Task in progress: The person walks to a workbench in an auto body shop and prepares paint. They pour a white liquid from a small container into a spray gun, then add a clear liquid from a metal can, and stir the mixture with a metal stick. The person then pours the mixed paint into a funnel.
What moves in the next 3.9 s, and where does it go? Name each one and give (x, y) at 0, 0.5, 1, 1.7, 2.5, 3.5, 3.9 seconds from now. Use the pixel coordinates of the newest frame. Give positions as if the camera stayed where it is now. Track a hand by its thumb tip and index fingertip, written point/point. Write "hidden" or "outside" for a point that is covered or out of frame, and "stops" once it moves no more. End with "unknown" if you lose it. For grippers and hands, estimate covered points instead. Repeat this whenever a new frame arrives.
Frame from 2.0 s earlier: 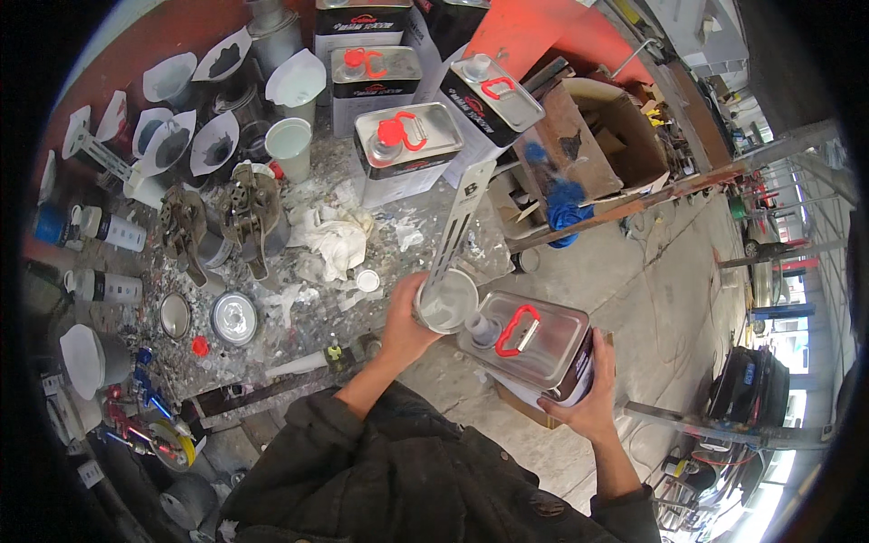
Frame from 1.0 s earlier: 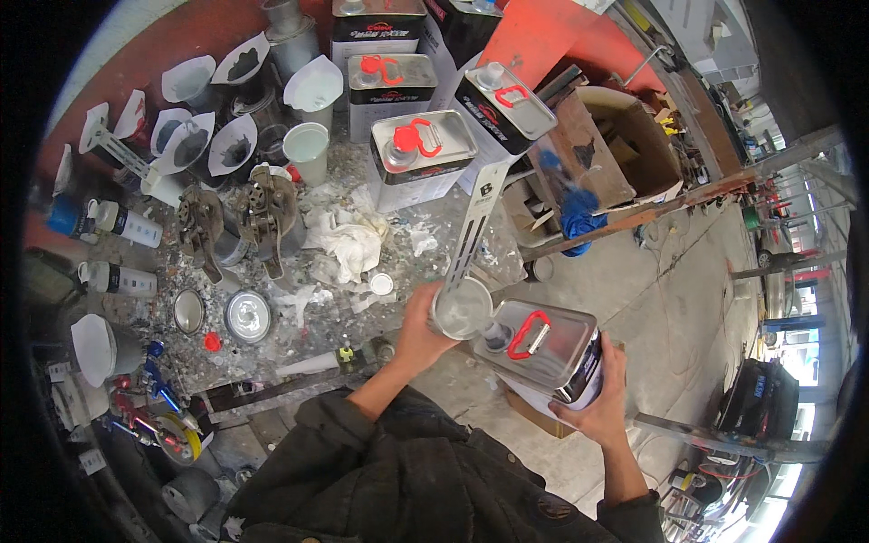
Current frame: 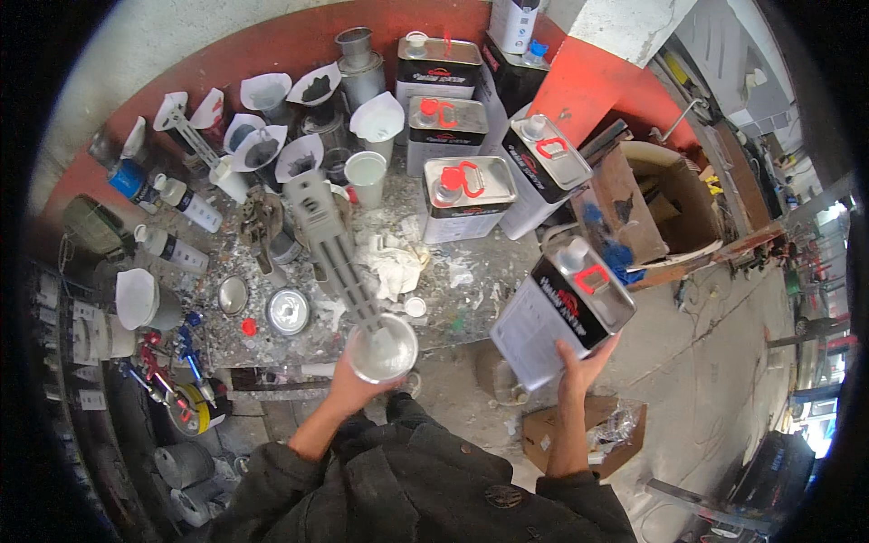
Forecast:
large metal can with red handle and open spout: (561, 315) (544, 262) stops
clear plastic mixing cup: (382, 349) (316, 382) (356, 392) (344, 371) (354, 374) stops
slotted metal mixing stick: (337, 258) (253, 305) (391, 325) (314, 431) (370, 394) (355, 421) (353, 422)
left hand: (406, 379)/(376, 326) (343, 408)/(312, 358) (347, 416)/(349, 362) (345, 398)/(329, 343) (357, 395)/(341, 346) stops
right hand: (556, 345)/(616, 319) (527, 292)/(592, 291) (352, 368)/(362, 318) (297, 427)/(274, 407) (341, 389)/(342, 376) (335, 414)/(316, 395) (332, 413)/(312, 394)

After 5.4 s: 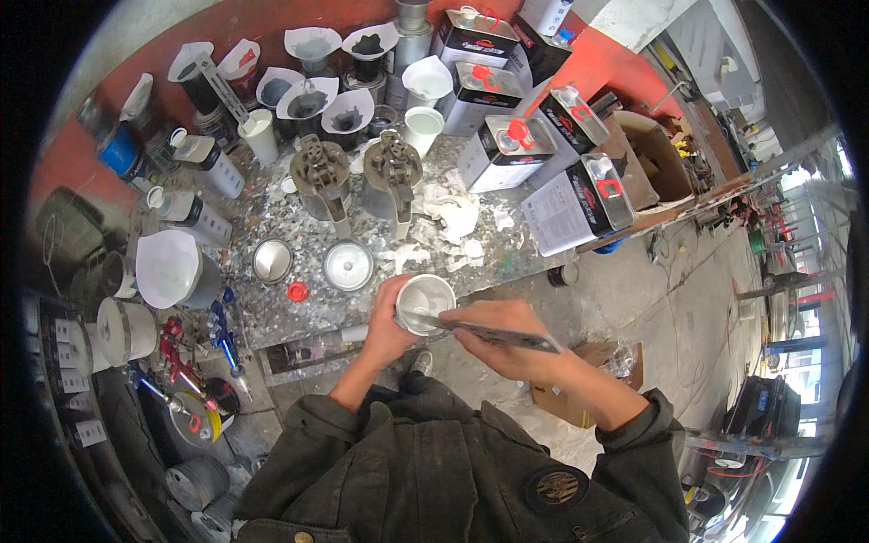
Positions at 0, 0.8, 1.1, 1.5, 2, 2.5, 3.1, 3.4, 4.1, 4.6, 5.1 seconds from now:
large metal can with red handle and open spout: (577, 205) (577, 205) (577, 205) (577, 205) (577, 205) (577, 205) (577, 205) (578, 203) (603, 248) (588, 336) (576, 344)
clear plastic mixing cup: (425, 305) (431, 305) (430, 299) (424, 300) (446, 296) (483, 305) (477, 319) (412, 340) (446, 321) (485, 299) (498, 308)
slotted metal mixing stick: (492, 333) (523, 326) (504, 336) (496, 331) (538, 309) (559, 345) (473, 246) (366, 271) (414, 245) (468, 235) (497, 252)
left hand: (430, 326)/(412, 280) (433, 323)/(420, 276) (435, 321)/(419, 274) (432, 320)/(414, 273) (448, 317)/(442, 276) (477, 329)/(482, 283) (481, 349)/(477, 297) (440, 366)/(410, 316) (465, 347)/(434, 300) (492, 318)/(470, 277) (501, 322)/(479, 282)
right hand: (464, 331)/(449, 311) (489, 325)/(466, 308) (472, 337)/(451, 318) (473, 327)/(461, 308) (511, 305)/(509, 294) (540, 348)/(536, 329) (590, 256)/(631, 240) (551, 228)/(601, 227) (600, 279)/(644, 249) (589, 383)/(632, 326) (581, 392)/(622, 328)

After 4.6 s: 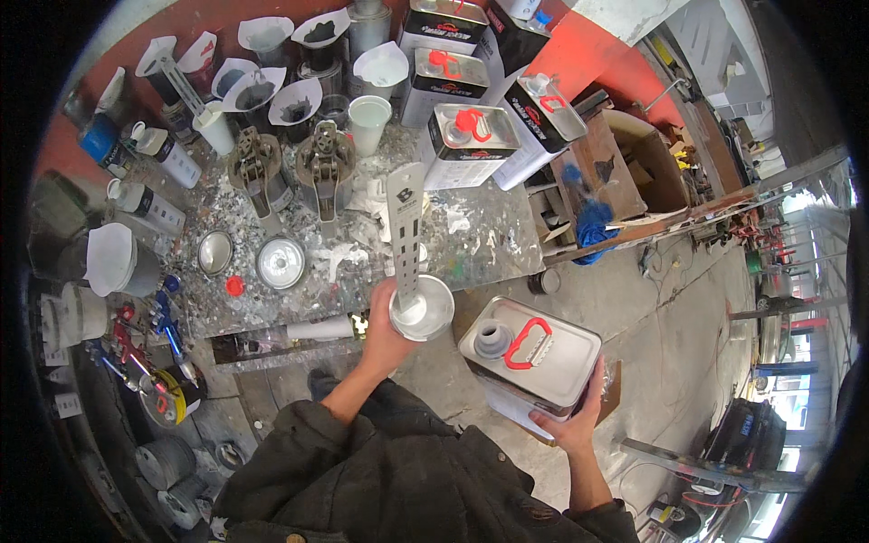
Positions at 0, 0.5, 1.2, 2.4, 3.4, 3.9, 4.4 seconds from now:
large metal can with red handle and open spout: (532, 364) (518, 371) (512, 361) (551, 201) (556, 208) stops
clear plastic mixing cup: (421, 308) (435, 319) (431, 317) hidden (310, 317) (374, 330) (347, 304)
slotted metal mixing stick: (406, 236) (438, 257) (437, 251) hidden (243, 236) (388, 261) (382, 330)
left hand: (428, 330)/(405, 283) (438, 335)/(413, 289) (436, 334)/(412, 289) (244, 327)/(237, 322) (340, 343)/(304, 293) (371, 359)/(368, 299) (353, 335)/(335, 281)
right hand: (531, 415)/(593, 355) (522, 424)/(578, 357) (525, 417)/(572, 344) (525, 223)/(585, 233) (556, 253)/(598, 254) (367, 307)/(371, 281) (347, 337)/(338, 321)

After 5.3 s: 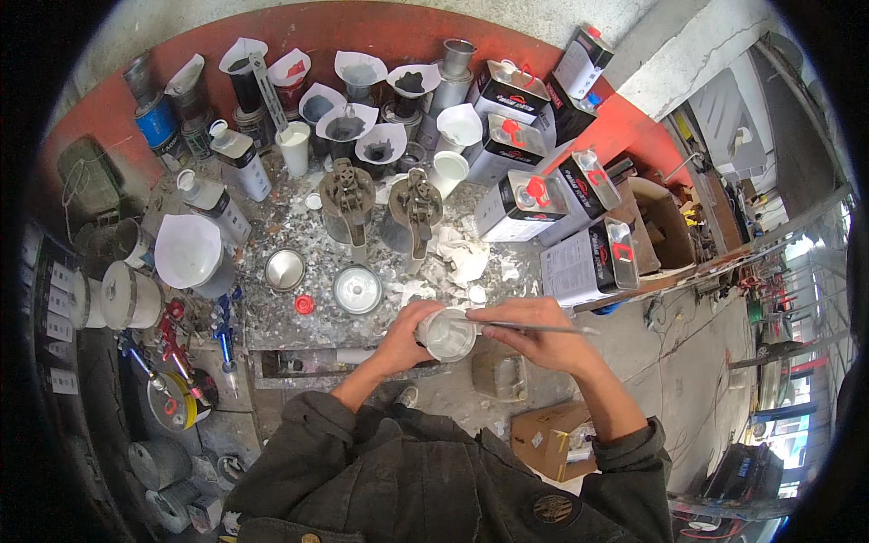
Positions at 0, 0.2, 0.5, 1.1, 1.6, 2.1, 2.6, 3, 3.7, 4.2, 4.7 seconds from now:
clear plastic mixing cup: (447, 334) (447, 332) (440, 329) (426, 342) (382, 345) (374, 344) (376, 341) (379, 344) (344, 353) (265, 350) (173, 299)
slotted metal mixing stick: (523, 326) (510, 337) (524, 336) (494, 335) (449, 357) (441, 348) (429, 367) (441, 341) (398, 366) (286, 317) (175, 193)
left hand: (442, 354)/(441, 307) (444, 351)/(440, 302) (444, 350)/(428, 302) (426, 359)/(418, 310) (393, 364)/(370, 318) (382, 363)/(358, 319) (382, 359)/(361, 315) (386, 360)/(365, 317) (356, 369)/(331, 325) (282, 371)/(247, 335) (189, 328)/(162, 289)
right hand: (488, 336)/(474, 313) (485, 343)/(466, 322) (489, 336)/(485, 315) (463, 344)/(445, 323) (407, 368)/(387, 351) (398, 367)/(388, 349) (405, 366)/(386, 351) (408, 344)/(397, 326) (379, 359)/(341, 358) (258, 352)/(249, 331) (150, 248)/(154, 236)

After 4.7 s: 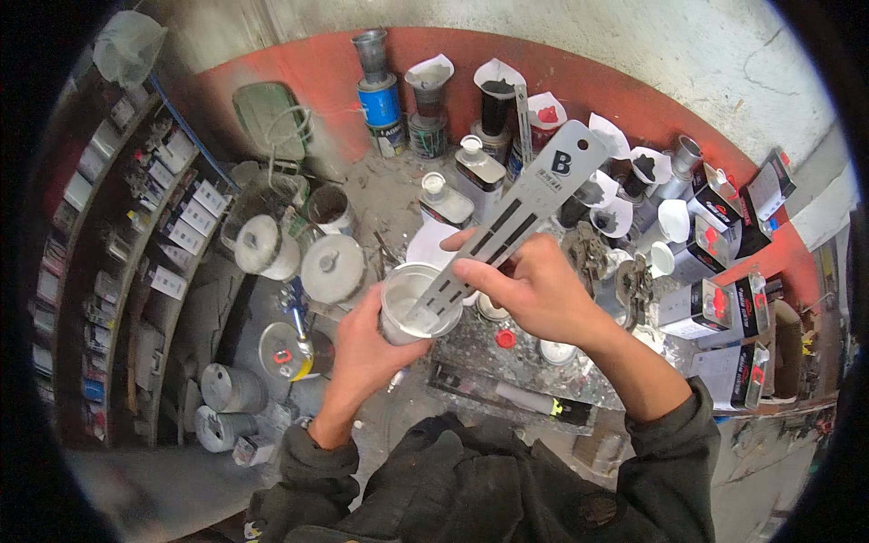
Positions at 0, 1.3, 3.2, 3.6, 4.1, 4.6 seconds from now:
clear plastic mixing cup: (418, 304) (392, 282) (398, 262) (423, 252) (407, 245) (449, 331)
slotted metal mixing stick: (509, 227) (577, 259) (601, 261) (603, 271) (594, 272) (557, 292)
left hand: (430, 339)/(404, 289) (396, 318)/(364, 277) (370, 293)/(395, 231) (378, 262)/(435, 226) (377, 280)/(396, 208) (451, 375)/(428, 313)
right hand: (464, 267)/(456, 252) (539, 268)/(530, 247) (565, 264)/(557, 237) (568, 269)/(561, 244) (581, 269)/(574, 249) (603, 299)/(591, 288)

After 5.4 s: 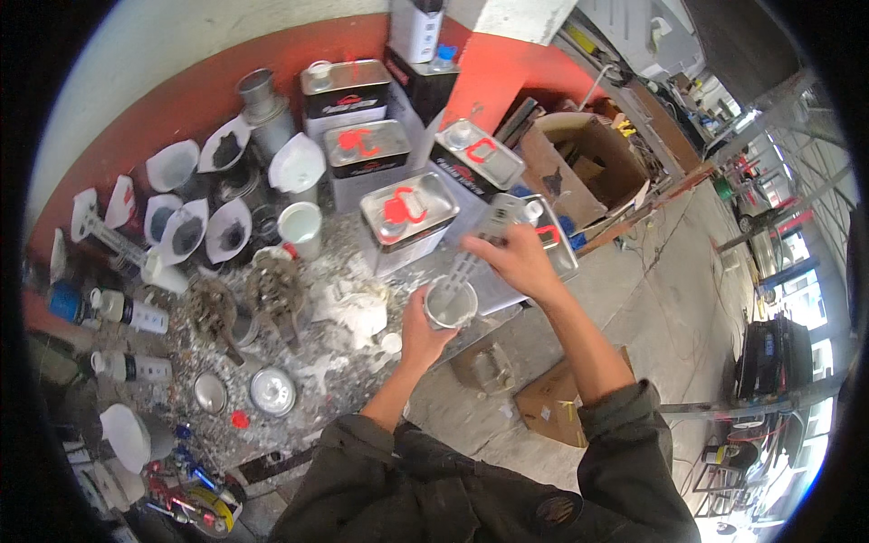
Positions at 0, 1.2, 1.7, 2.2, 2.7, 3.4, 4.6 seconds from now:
clear plastic mixing cup: (449, 304) (435, 270) stops
slotted metal mixing stick: (475, 248) (428, 202) stops
white paper filter funnel: (125, 436) (125, 436) (125, 436) (121, 434) (137, 441) (432, 264) (432, 264)
round gray spray gun cup lid: (272, 391) (272, 391) (272, 391) (272, 391) (272, 391) (272, 391) (160, 409)
left hand: (457, 329)/(427, 288) (404, 388)/(383, 370) (232, 484)/(259, 501) (203, 478)/(225, 496) (212, 475)/(226, 481) (230, 478)/(239, 481) (209, 461)/(200, 459)
right hand: (463, 244)/(467, 246) (536, 280)/(533, 270) (221, 450)/(209, 443) (161, 443)/(147, 439) (182, 459)/(175, 451) (429, 310)/(443, 283) (187, 436)/(125, 374)

